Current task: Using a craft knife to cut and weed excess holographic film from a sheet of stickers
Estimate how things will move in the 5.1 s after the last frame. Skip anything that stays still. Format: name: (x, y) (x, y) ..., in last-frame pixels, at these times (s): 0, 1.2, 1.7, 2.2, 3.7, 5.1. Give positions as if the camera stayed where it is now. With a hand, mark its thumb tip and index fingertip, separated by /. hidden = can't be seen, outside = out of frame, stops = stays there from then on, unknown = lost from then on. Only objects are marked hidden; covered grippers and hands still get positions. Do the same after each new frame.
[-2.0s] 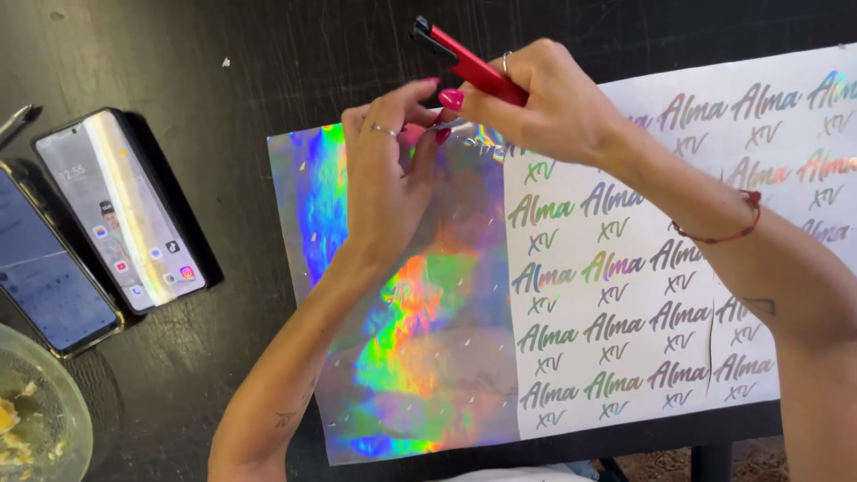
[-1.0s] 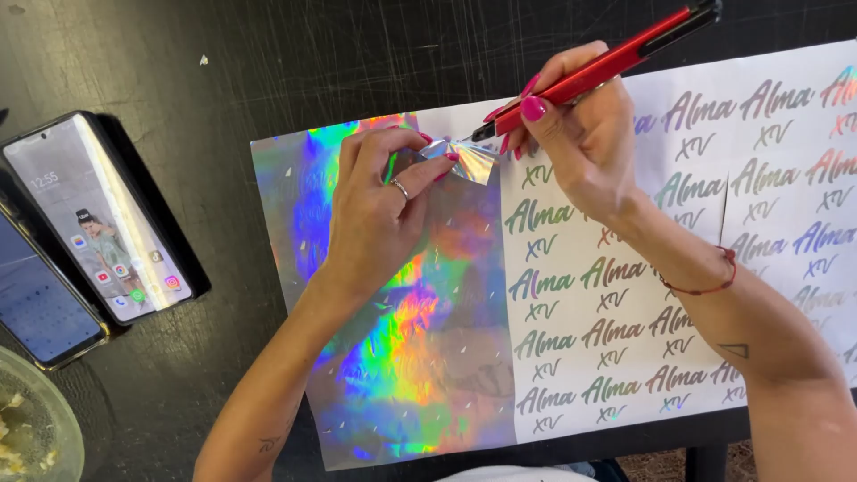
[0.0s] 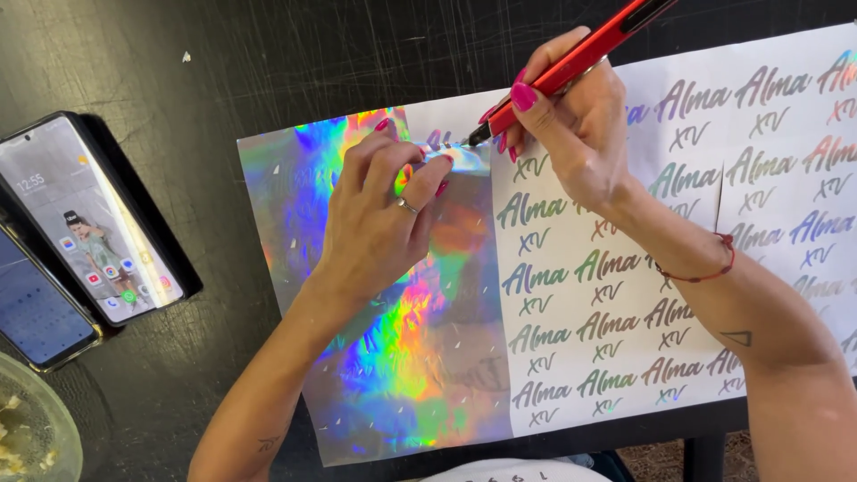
red craft knife: (573, 64) (564, 67) (564, 68) (583, 48) (509, 91) (606, 104)
strip of excess holographic film: (453, 159) (452, 164) (454, 172) (455, 185) (456, 191) (454, 182)
left hand: (426, 177)/(444, 162) (433, 174)/(442, 167) (433, 179)/(443, 174) (429, 181)/(442, 180) (440, 215)/(452, 200) (439, 196)/(443, 193)
right hand: (517, 83)/(532, 79) (499, 97)/(512, 90) (509, 87)/(524, 83) (552, 59)/(534, 82) (458, 113)/(507, 99) (555, 104)/(584, 101)

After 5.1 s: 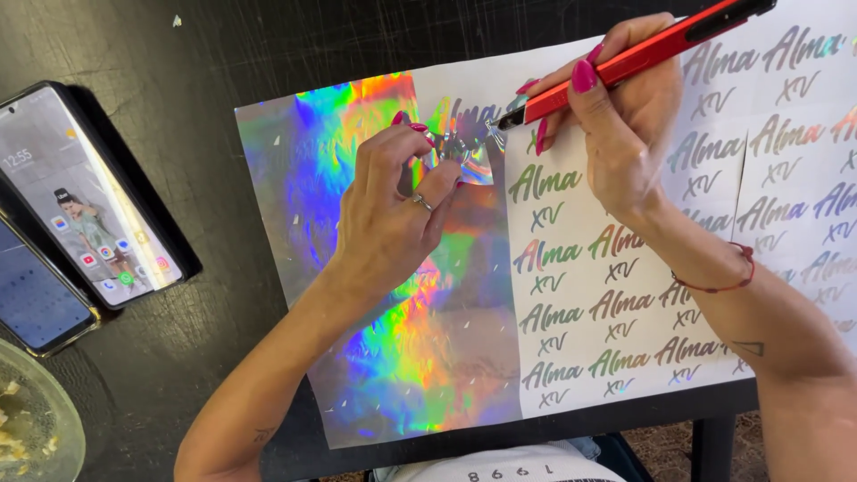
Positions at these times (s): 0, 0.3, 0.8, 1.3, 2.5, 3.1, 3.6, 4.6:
red craft knife: (632, 62) (629, 63) (621, 64) (626, 68) (608, 105) (607, 91) (603, 97) (578, 46)
left hand: (447, 170)/(453, 165) (444, 170)/(450, 167) (436, 169)/(445, 169) (439, 169)/(442, 166) (439, 172)/(441, 165) (437, 170)/(439, 168) (452, 172)/(439, 170) (442, 189)/(451, 185)
right hand: (576, 63)/(607, 59) (577, 66)/(608, 60) (561, 75)/(592, 68) (565, 79)/(597, 75) (540, 115)/(571, 103) (541, 101)/(576, 91) (536, 113)/(573, 103) (545, 58)/(558, 61)

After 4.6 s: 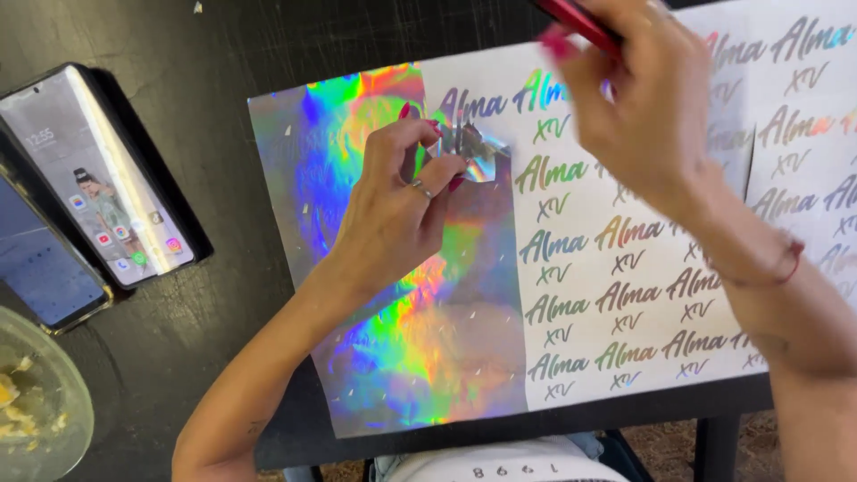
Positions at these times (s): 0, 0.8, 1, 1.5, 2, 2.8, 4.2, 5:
red craft knife: (587, 27) outside outside (588, 72) (587, 75) (582, 80) stops
right hand: (554, 39)/(566, 43) outside/(579, 15) outside/(517, 4) (500, 91)/(511, 83) (505, 91)/(512, 84) (498, 92)/(506, 90) (498, 102)/(505, 101) (498, 93)/(505, 88)

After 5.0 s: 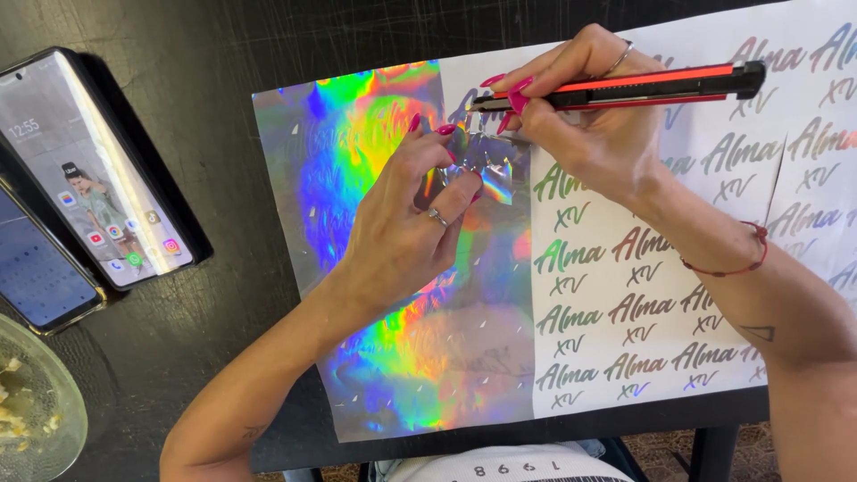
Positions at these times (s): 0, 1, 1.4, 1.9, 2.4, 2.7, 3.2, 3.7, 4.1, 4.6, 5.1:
red craft knife: (619, 92) (687, 236) (517, 250) (513, 237) (513, 237) (508, 241) stops
strip of excess holographic film: (485, 163) (493, 157) (511, 151) (523, 167) (533, 165) (527, 159) (536, 172) (531, 158) (537, 168) (531, 160) (532, 171)
left hand: (461, 183)/(472, 178) (438, 185)/(477, 171) (435, 170)/(502, 129) (498, 145)/(506, 146) (499, 154)/(518, 149) (494, 142)/(513, 139) (502, 165)/(518, 159) (503, 149)/(515, 145) (511, 167)/(522, 160) (502, 151)/(514, 147) (500, 172)/(517, 155)
right hand: (529, 99)/(538, 95) (610, 256)/(590, 220) (521, 229)/(500, 180) (539, 225)/(497, 167) (540, 229)/(498, 167) (540, 222)/(493, 171) (521, 224)/(504, 192) (517, 227)/(503, 175) (521, 223)/(502, 171) (492, 234)/(495, 174) (514, 227)/(494, 173)

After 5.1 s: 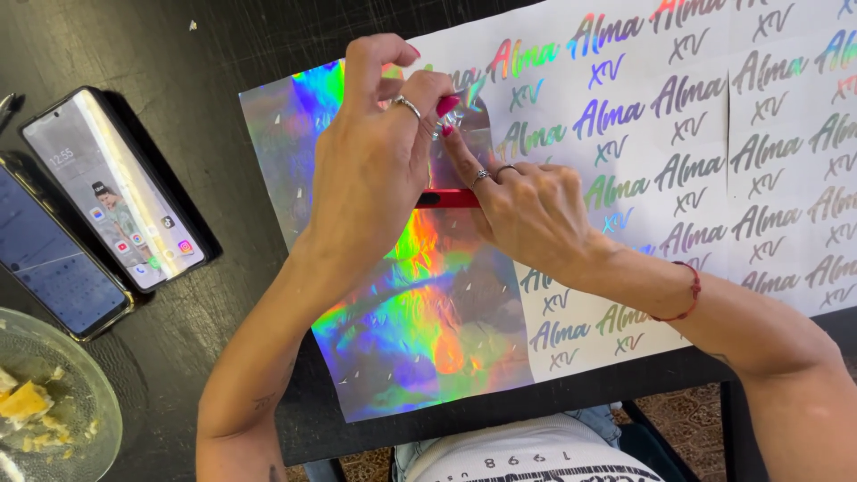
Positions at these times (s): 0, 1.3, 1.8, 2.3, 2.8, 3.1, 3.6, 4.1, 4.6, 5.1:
red craft knife: (474, 198) (483, 199) (486, 185) (484, 188) (479, 191) (470, 191) (533, 221) (534, 120) outside outside
strip of excess holographic film: (463, 102) (470, 93) (472, 92) (471, 91) (461, 108) (470, 131) (470, 123) (466, 106) (469, 112) (460, 112)
left hand: (435, 107)/(447, 90) (439, 108)/(459, 80) (440, 109)/(460, 87) (438, 111)/(460, 88) (462, 124)/(468, 117) (466, 160)/(470, 141) (450, 160)/(464, 144) (441, 166)/(465, 132) (443, 149)/(465, 134) (450, 160)/(464, 139)
right hand: (484, 186)/(452, 132) (511, 176)/(465, 133) (502, 165)/(469, 117) (517, 168)/(476, 114) (502, 174)/(496, 173) (504, 182)/(502, 203) (561, 209)/(522, 164) outside outside (489, 8)/outside

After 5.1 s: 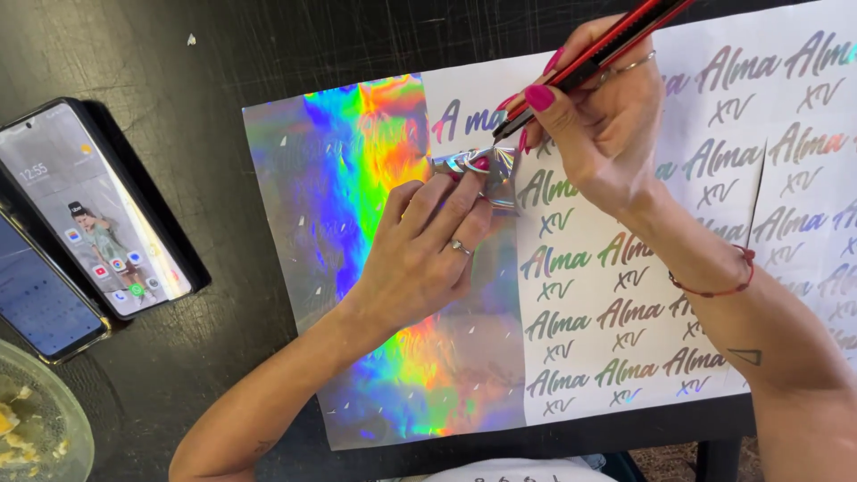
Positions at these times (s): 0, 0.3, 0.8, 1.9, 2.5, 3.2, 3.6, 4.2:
red craft knife: (596, 59) (593, 59) (599, 59) (535, 246) (531, 245) (536, 258) (579, 305) (573, 58)
strip of excess holographic film: (482, 171) (482, 169) (482, 170) (503, 132) (509, 162) (490, 141) (499, 159) (482, 179)
left hand: (466, 220)/(484, 203) (461, 218)/(484, 201) (467, 215)/(484, 201) (476, 137)/(493, 123) (495, 164)/(511, 160) (461, 152)/(487, 137) (463, 177)/(490, 164) (453, 208)/(488, 205)
right hand: (532, 82)/(567, 57) (529, 86)/(564, 62) (526, 88)/(550, 78) (481, 222)/(496, 162) (507, 187)/(553, 221) (506, 207)/(492, 173) (536, 330)/(549, 203) (535, 71)/(564, 44)

